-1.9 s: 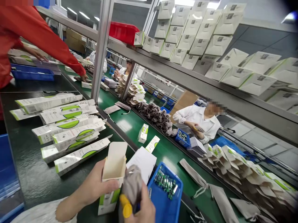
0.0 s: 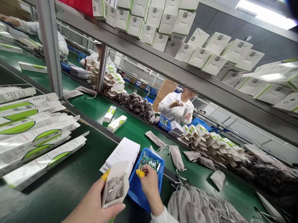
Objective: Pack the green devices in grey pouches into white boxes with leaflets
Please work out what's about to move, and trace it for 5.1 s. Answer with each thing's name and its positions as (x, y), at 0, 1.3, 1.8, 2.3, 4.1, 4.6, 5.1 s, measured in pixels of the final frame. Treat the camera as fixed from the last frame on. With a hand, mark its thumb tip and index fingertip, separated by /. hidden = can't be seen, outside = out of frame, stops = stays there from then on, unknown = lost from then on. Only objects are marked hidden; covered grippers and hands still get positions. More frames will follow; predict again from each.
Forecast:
white and green box: (115, 189) (112, 188) (117, 183) (138, 162) (114, 123) stops
grey drawstring pouch: hidden hidden hidden hidden (152, 133) (129, 194) (121, 178)
white paper leaflet: (123, 155) (123, 155) (123, 155) (123, 155) hidden hidden (106, 178)
left hand: (121, 199)/(119, 176) (119, 193)/(113, 166) (124, 193)/(125, 169) (120, 151)/(118, 132) unknown
right hand: (140, 172)/(140, 174) (111, 204)/(115, 179) (116, 197)/(116, 174) (140, 177)/(151, 159) (146, 136)/(147, 132) (132, 213)/(128, 184) (116, 186)/(130, 168)

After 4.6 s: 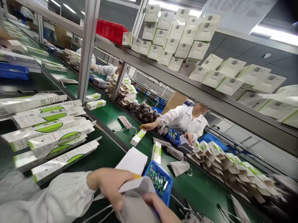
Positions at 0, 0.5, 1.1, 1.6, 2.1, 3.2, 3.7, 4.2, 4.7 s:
white and green box: (66, 160) (66, 160) (66, 160) (84, 158) (108, 196) (118, 203) (109, 199) (115, 201) (121, 200)
grey drawstring pouch: (137, 209) (131, 189) (124, 182) (141, 190) (161, 200) (130, 192) (111, 198) (117, 203) (122, 200)
white paper leaflet: hidden (118, 186) (119, 182) (134, 189) (151, 197) (119, 192) hidden hidden hidden
right hand: outside/(136, 198) (124, 198)/(139, 180) (112, 192)/(118, 178) unknown

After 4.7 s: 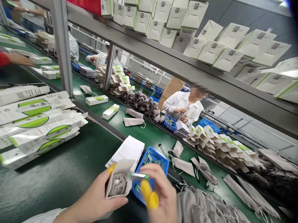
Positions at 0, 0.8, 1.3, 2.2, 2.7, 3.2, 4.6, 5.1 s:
white and green box: (118, 185) (112, 179) (111, 180) (120, 177) (141, 167) (190, 157) (121, 128) (121, 128)
grey drawstring pouch: hidden hidden hidden hidden hidden hidden (160, 141) (159, 147)
white paper leaflet: hidden hidden hidden (125, 153) (125, 153) (131, 155) (128, 161) (117, 155)
green battery pack: (139, 178) (117, 182) (113, 189) hidden hidden hidden hidden hidden
left hand: (126, 196)/(126, 169) (119, 190)/(116, 163) (117, 187)/(117, 167) (126, 185)/(128, 169) (117, 151)/(115, 130) (141, 153)/(135, 147) (131, 164)/(132, 162) (112, 148)/(121, 149)
right hand: (142, 181)/(140, 177) (117, 193)/(119, 176) (129, 181)/(133, 168) (116, 193)/(120, 171) (131, 179)/(147, 157) (191, 150)/(193, 150) (161, 139)/(162, 139) (155, 140)/(156, 138)

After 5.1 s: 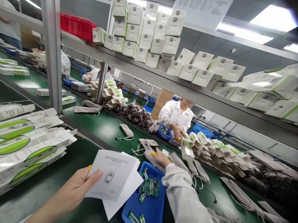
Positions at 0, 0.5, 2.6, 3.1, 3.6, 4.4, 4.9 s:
white and green box: (35, 154) (35, 154) (35, 154) (34, 152) (67, 219) outside (93, 217)
grey drawstring pouch: (156, 160) (148, 190) (118, 192) (109, 206) (99, 220) (116, 212) (96, 206)
white paper leaflet: (109, 175) (126, 213) (106, 202) (96, 219) outside (94, 220) (84, 216)
left hand: (104, 168)/(114, 167) (132, 211)/(130, 212) outside/(120, 205) (61, 145)/(53, 142) outside/(82, 202) outside/(110, 205) outside/(110, 207)
right hand: (151, 152)/(152, 150) (140, 218)/(143, 176) (100, 211)/(120, 181) unknown

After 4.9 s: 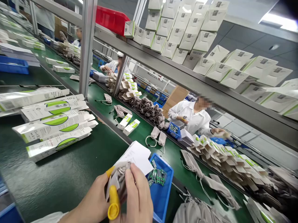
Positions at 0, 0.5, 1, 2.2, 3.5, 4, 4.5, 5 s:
white and green box: (114, 186) (106, 191) (129, 205) (133, 194) (136, 189) (136, 187) (169, 170) hidden
grey drawstring pouch: (122, 177) (101, 183) (124, 207) (130, 196) hidden hidden hidden hidden
green battery pack: hidden hidden (142, 194) (127, 206) hidden hidden hidden hidden
left hand: (124, 198)/(130, 181) (114, 186)/(113, 172) (131, 219)/(129, 187) (126, 205)/(128, 182) (138, 202)/(138, 176) (138, 200)/(139, 173) (139, 157)/(135, 142) (141, 167)/(141, 167)
right hand: (118, 191)/(128, 173) (150, 184)/(144, 175) (144, 191)/(147, 194) (142, 196)/(142, 181) (138, 197)/(140, 182) (138, 205)/(137, 182) (164, 182)/(174, 169) unknown

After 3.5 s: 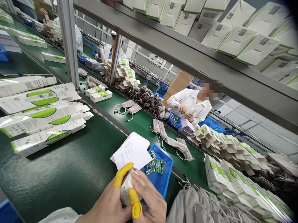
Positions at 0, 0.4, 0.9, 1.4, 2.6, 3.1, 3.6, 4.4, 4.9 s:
white and green box: (128, 188) (129, 184) (179, 165) hidden (137, 124) stops
white and green box: (50, 138) (50, 138) (50, 138) (50, 138) (50, 138) (50, 138) (50, 138) (53, 142) (94, 167)
grey drawstring pouch: (179, 147) (179, 147) (179, 147) (179, 147) (155, 154) hidden (110, 177) hidden hidden
white paper leaflet: (133, 152) (133, 152) (133, 152) (135, 147) hidden (110, 177) (112, 161) hidden hidden
left hand: (135, 194)/(136, 167) (135, 191)/(136, 165) (134, 150)/(130, 133) (139, 158)/(139, 157) unknown
right hand: (134, 191)/(135, 178) (134, 199)/(132, 177) (163, 174)/(174, 160) unknown

